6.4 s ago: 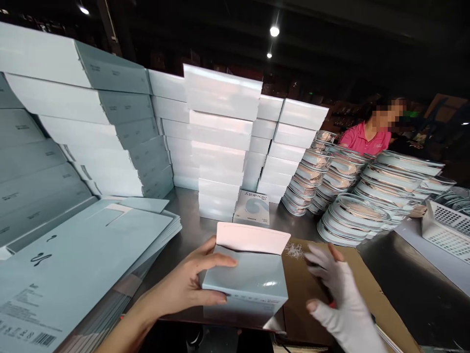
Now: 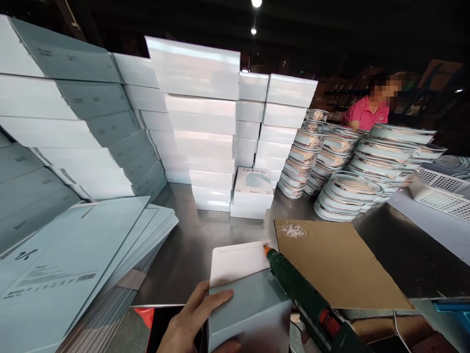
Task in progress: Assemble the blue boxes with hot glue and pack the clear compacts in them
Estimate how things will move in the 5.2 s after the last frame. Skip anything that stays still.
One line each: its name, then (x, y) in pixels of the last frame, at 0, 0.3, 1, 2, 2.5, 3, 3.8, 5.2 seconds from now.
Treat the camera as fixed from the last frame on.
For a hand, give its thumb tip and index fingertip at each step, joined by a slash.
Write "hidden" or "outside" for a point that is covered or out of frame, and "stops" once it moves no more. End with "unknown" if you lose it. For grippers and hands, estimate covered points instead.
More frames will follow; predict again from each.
green hot glue gun: hidden (350, 281) (338, 265) (338, 265) (338, 265) (338, 265) (338, 265) hidden
light blue box: hidden (246, 312) (254, 323) (260, 308) (254, 292) (249, 279) (242, 260) (249, 247)

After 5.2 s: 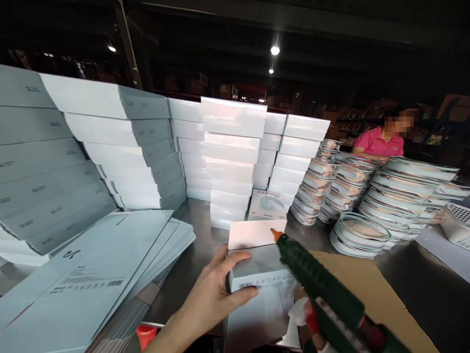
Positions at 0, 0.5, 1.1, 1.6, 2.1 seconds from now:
green hot glue gun: hidden hidden (351, 290) (335, 291) (335, 291)
light blue box: (261, 275) (264, 279) (259, 284) (262, 291) (255, 287)
left hand: (248, 287)/(250, 259) (257, 292)/(258, 266) (242, 300)/(249, 267) (243, 307)/(243, 270) (242, 303)/(254, 300)

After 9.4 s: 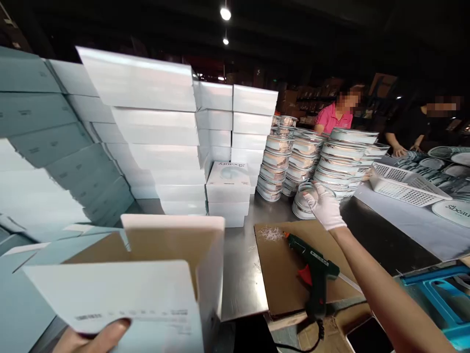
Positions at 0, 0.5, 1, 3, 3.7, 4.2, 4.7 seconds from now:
green hot glue gun: (316, 267) (316, 267) hidden (227, 266) (254, 268) (280, 270) (280, 270)
light blue box: hidden (195, 278) (217, 287) (218, 261) (214, 268) (211, 272) (207, 275)
clear oval compact: (310, 197) (318, 181) hidden hidden hidden hidden hidden
right hand: (298, 193)/(299, 188) (319, 178)/(319, 178) unknown

